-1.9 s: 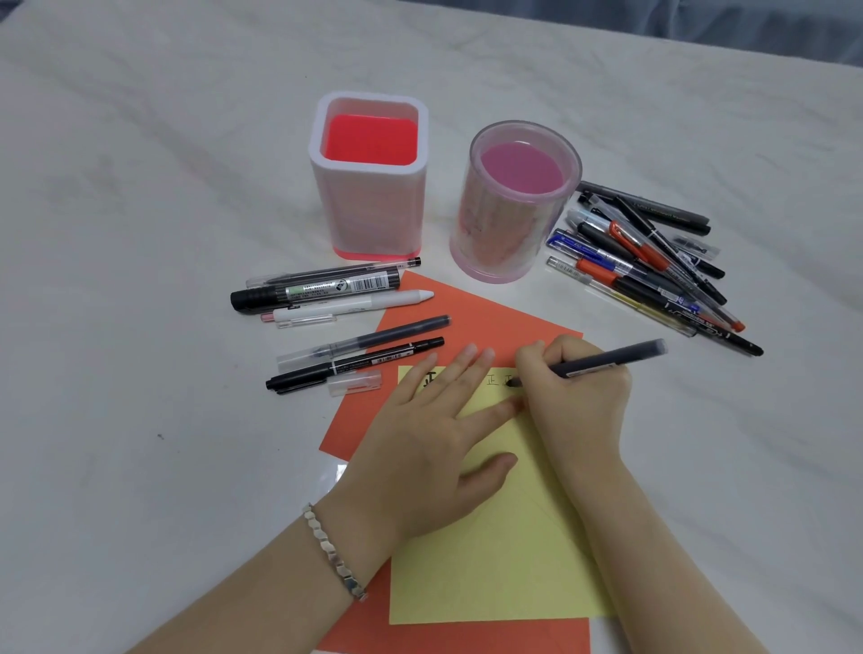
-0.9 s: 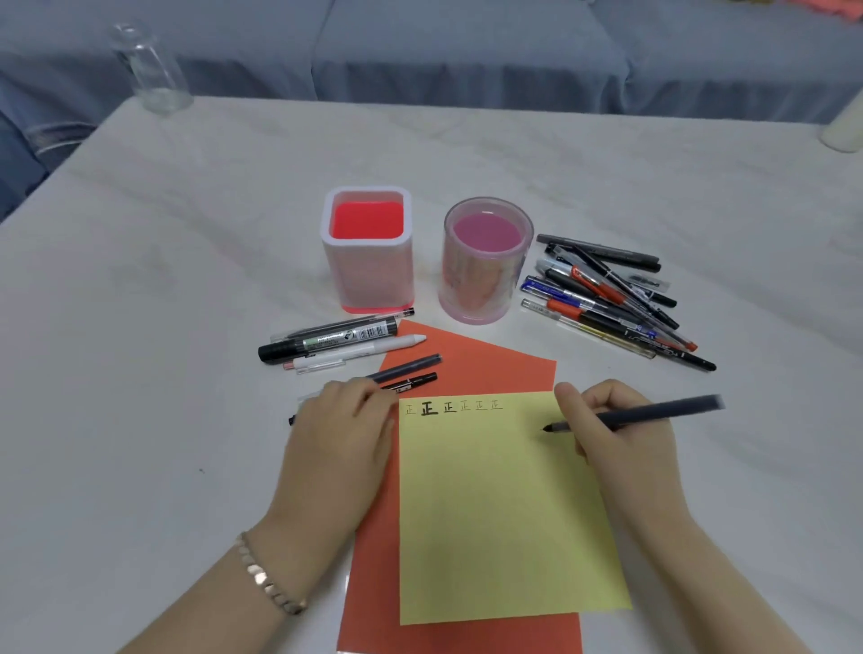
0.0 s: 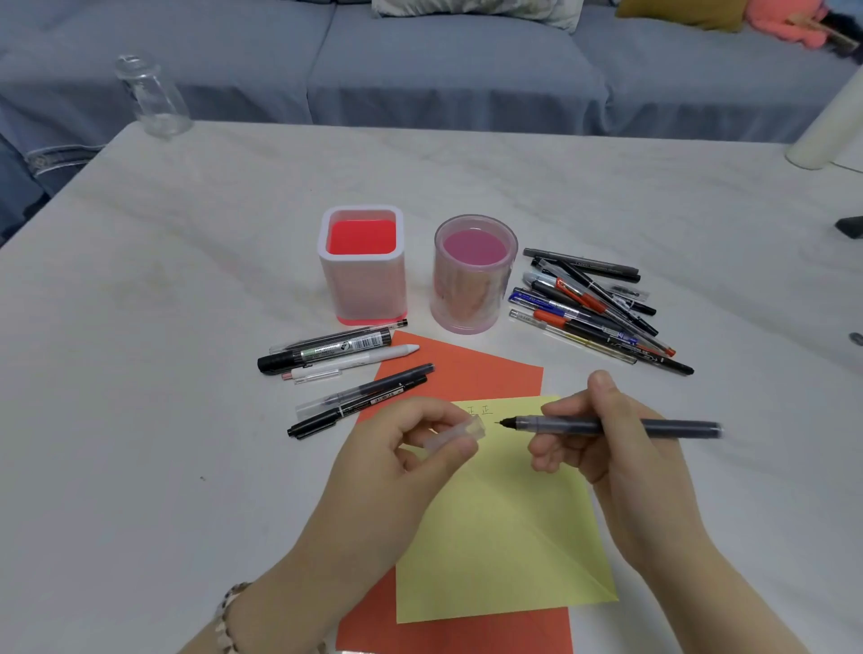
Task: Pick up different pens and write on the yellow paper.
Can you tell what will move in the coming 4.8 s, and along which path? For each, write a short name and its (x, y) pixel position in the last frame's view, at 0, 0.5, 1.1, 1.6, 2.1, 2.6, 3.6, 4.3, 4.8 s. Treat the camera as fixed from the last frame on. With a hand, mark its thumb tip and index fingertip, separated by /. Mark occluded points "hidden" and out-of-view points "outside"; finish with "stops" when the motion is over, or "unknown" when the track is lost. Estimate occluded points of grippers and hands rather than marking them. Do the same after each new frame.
gray translucent pen: (610, 426) (620, 433) (364, 357) (360, 371) stops
frosted clear pen cap: (454, 434) (503, 442) (378, 404) (310, 384) stops
black twin-tip marker: (630, 348) (630, 348) (608, 336) (539, 396) (546, 392) (582, 401) (581, 376) (550, 384) (553, 384)
black marker cap: hidden hidden hidden hidden (472, 421) (446, 432) (351, 431) stops
left hand: (478, 436)/(483, 435) (529, 442)/(536, 449) (343, 373)/(342, 372) (527, 409)/(523, 364) (501, 412)/(508, 425) (473, 412)/(473, 427) (480, 470)/(484, 431) (479, 470)/(487, 425) (481, 471)/(490, 426)
right hand: (594, 379)/(538, 426) (567, 390)/(546, 438) (609, 338)/(606, 321) (523, 398)/(501, 385) (501, 359)/(529, 407) (543, 362)/(555, 414) (523, 341)/(527, 389) (504, 367)/(508, 402) (509, 368)/(510, 400)

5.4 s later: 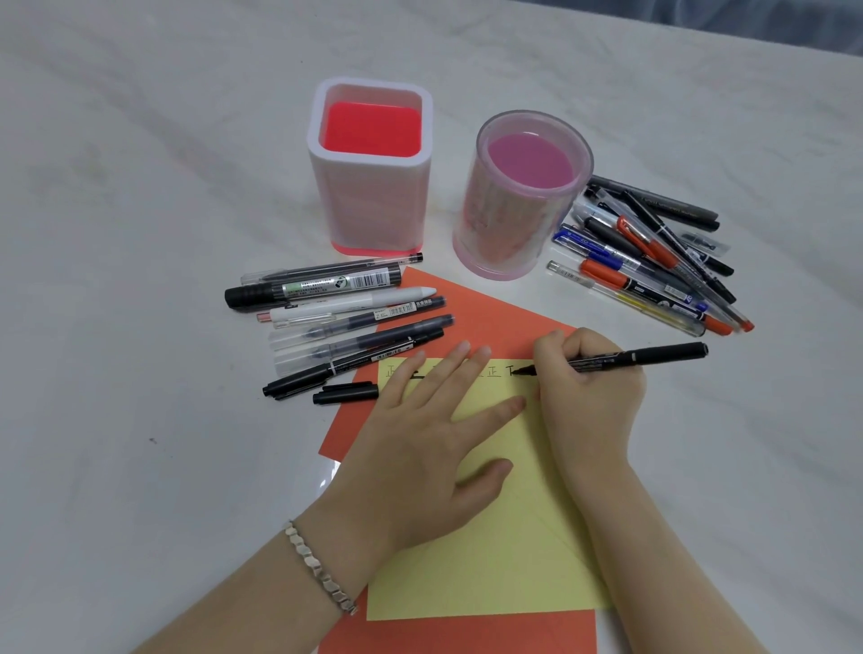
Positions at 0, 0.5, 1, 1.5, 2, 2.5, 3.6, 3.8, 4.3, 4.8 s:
black twin-tip marker: (611, 360) (608, 360) (615, 362) (649, 381) (691, 411) (742, 461) (846, 464) (652, 421) (369, 328) (355, 332)
black marker cap: (345, 392) (345, 392) (345, 392) (345, 392) (353, 395) (460, 426) (676, 489) (543, 415) (396, 375) (292, 346)
clear pen with gold ink: (624, 298) (624, 298) (624, 298) (624, 298) (624, 298) (624, 298) (624, 298) (624, 298) (618, 307) (703, 310)
transparent pen cap with clip: (568, 272) (568, 272) (568, 272) (568, 272) (568, 272) (568, 272) (568, 272) (568, 272) (568, 272) (559, 370)
left hand: (505, 456)/(516, 398) (505, 456)/(516, 398) (504, 455)/(517, 398) (494, 437)/(502, 405) (339, 403)/(341, 396) (471, 440)/(488, 433) (725, 446)/(681, 494) (591, 411)/(602, 426) (339, 349)/(347, 332) (625, 398)/(651, 392)
right hand: (551, 338)/(555, 378) (547, 338)/(550, 380) (555, 341)/(565, 383) (581, 332)/(581, 390) (593, 360)/(608, 420) (734, 364)/(609, 439) (801, 409)/(743, 476) (572, 446)/(602, 424) (633, 301)/(629, 295) (616, 348)/(629, 366)

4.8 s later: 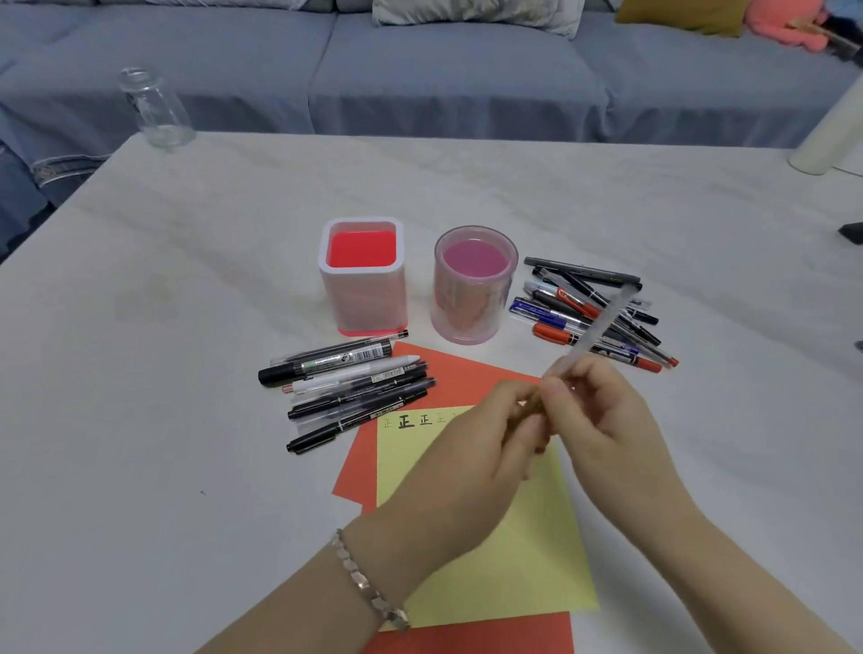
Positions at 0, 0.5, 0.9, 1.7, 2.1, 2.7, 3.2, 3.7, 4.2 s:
clear pen with gold ink: (580, 348) (583, 421) (631, 409) (591, 384) (577, 395) (577, 395) (607, 438) (580, 431) (621, 441)
transparent pen cap with clip: (520, 410) hidden hidden (362, 447) stops
left hand: (542, 414)/(561, 408) (525, 448)/(535, 441) (388, 446)/(385, 446) (495, 481)/(501, 444) (493, 480)/(501, 440) (495, 480)/(503, 439) (494, 480)/(482, 439) (499, 481)/(475, 429) (501, 482)/(476, 431)
right hand: (534, 380)/(538, 390) (512, 406)/(540, 437) (581, 377)/(585, 399) (532, 357)/(539, 408) (525, 377)/(532, 416) (522, 381)/(534, 417) (535, 412)/(532, 417) (519, 427)/(514, 430) (567, 435)/(557, 440)

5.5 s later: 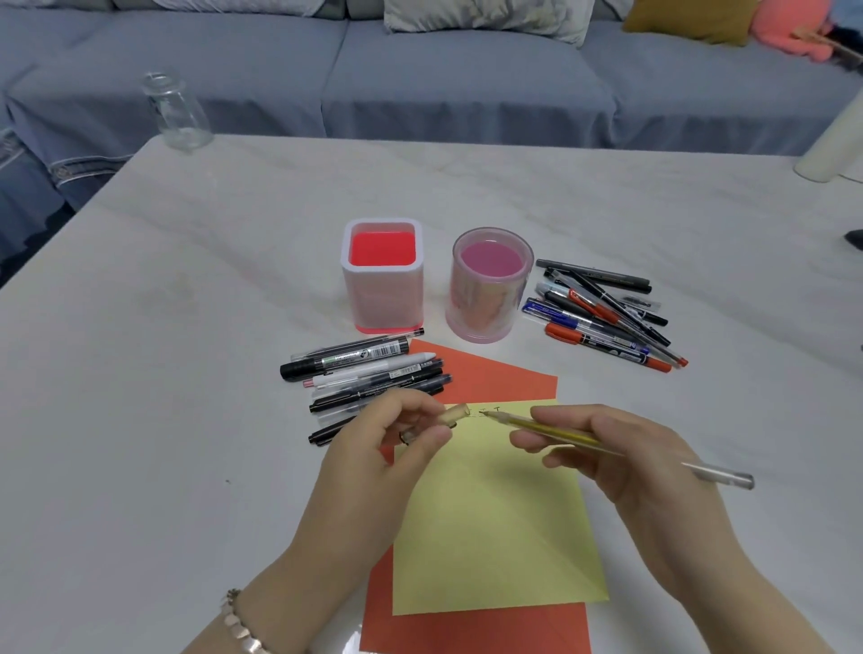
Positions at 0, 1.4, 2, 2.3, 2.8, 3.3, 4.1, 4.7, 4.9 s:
clear pen with gold ink: (618, 449) (385, 390) outside hidden hidden hidden hidden hidden hidden
transparent pen cap with clip: (437, 423) (296, 389) hidden hidden hidden hidden hidden hidden hidden
red twin-tip marker: (607, 348) (607, 348) (607, 348) (607, 348) (607, 348) (607, 348) (585, 379) (593, 380) (596, 396)
red marker cap: (564, 333) (564, 333) (564, 333) (564, 333) (564, 333) (564, 333) (518, 371) hidden hidden
left hand: (446, 429)/(453, 419) (339, 382)/(334, 384) outside outside (58, 522)/(84, 497) (438, 405)/(441, 400) (490, 394)/(479, 329) (554, 411)/(549, 427) (555, 428)/(554, 465)
right hand: (593, 423)/(525, 419) (361, 356)/(380, 392) outside outside (173, 549)/(160, 560) (569, 392)/(551, 393) (580, 380)/(593, 385) (533, 340)/(556, 403) (524, 363)/(566, 413)

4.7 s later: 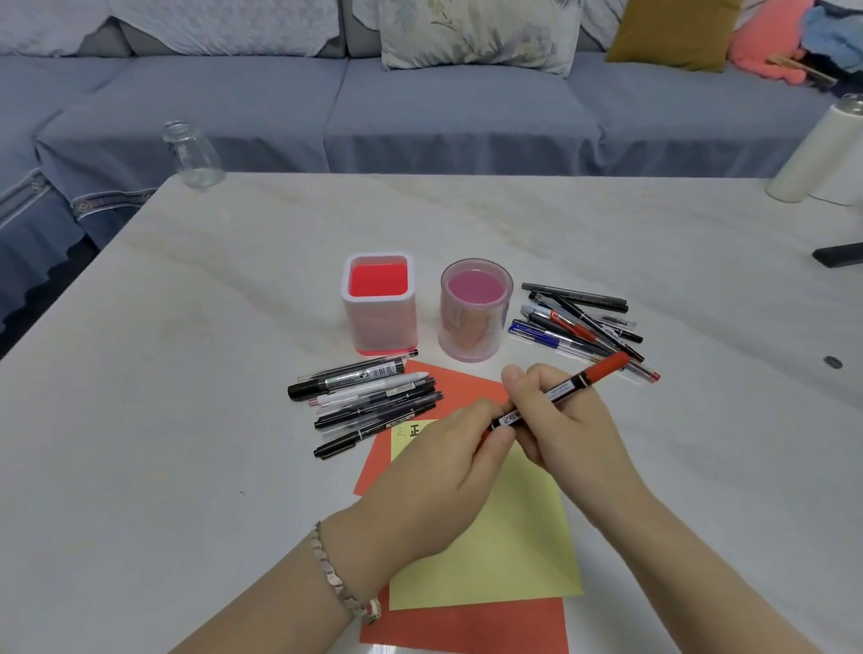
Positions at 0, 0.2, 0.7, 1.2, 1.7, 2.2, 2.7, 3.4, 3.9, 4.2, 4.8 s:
red twin-tip marker: (553, 396) (554, 410) (626, 434) (622, 414) (561, 403) (557, 404) (559, 404) (558, 405) (555, 405) (570, 406) (625, 446)
red marker cap: hidden hidden hidden (379, 442) (379, 442) (379, 442) (379, 442) (379, 442) (379, 442) (379, 442) (397, 436)
left hand: (519, 423)/(519, 437) (520, 438)/(519, 469) (387, 479)/(409, 442) (502, 484)/(508, 450) (501, 484)/(507, 449) (500, 484)/(507, 447) (501, 483)/(508, 447) (500, 485)/(507, 448) (502, 486)/(508, 448) (501, 486)/(507, 447) (413, 446)/(425, 430)
right hand: (502, 363)/(522, 416) (496, 382)/(530, 425) (594, 410)/(564, 415) (558, 380)/(552, 407) (527, 388)/(533, 418) (519, 392)/(529, 420) (523, 394)/(530, 422) (520, 396)/(528, 423) (516, 399)/(526, 425) (533, 398)/(539, 425) (561, 422)/(576, 452)

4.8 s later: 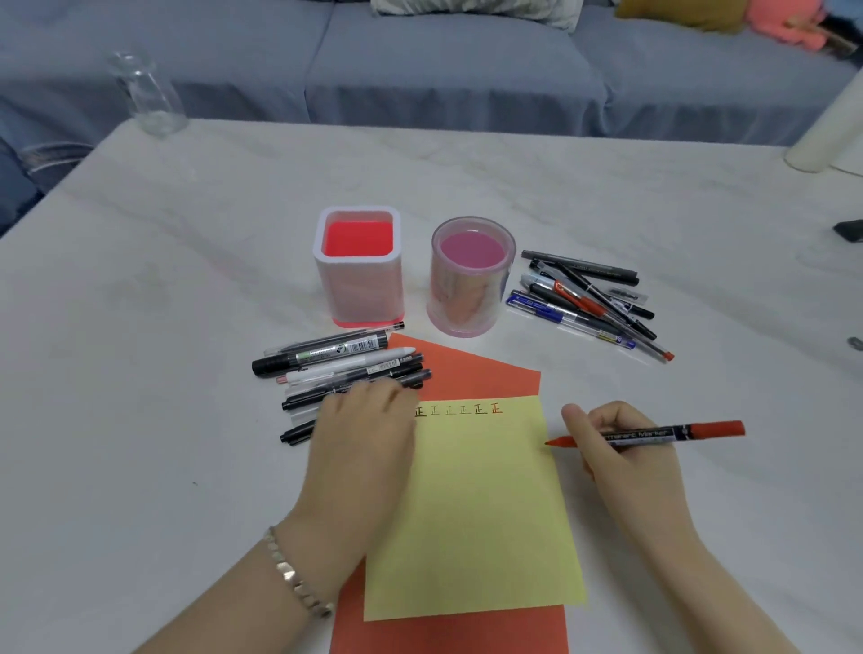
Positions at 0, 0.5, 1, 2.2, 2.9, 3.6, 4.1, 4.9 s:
red twin-tip marker: (645, 436) (618, 437) (615, 439) (344, 372) stops
red marker cap: (377, 421) (398, 416) (450, 440) hidden (299, 388) stops
blue gel pen: (570, 321) (570, 321) (570, 321) (564, 323) (562, 398) (626, 414) (650, 387) (589, 388)
left hand: (396, 431)/(410, 413) (401, 418)/(410, 414) (471, 438)/(483, 429) (315, 396)/(317, 386) (516, 412)/(508, 404) (385, 452)/(411, 417) (510, 467)/(514, 432) (509, 468)/(518, 428)
right hand: (567, 406)/(584, 441) (624, 393)/(538, 410) (619, 356)/(536, 427) (566, 323)/(566, 317) (549, 413)/(550, 398) (574, 374)/(568, 396) (576, 348)/(579, 398) (536, 368)/(547, 407)

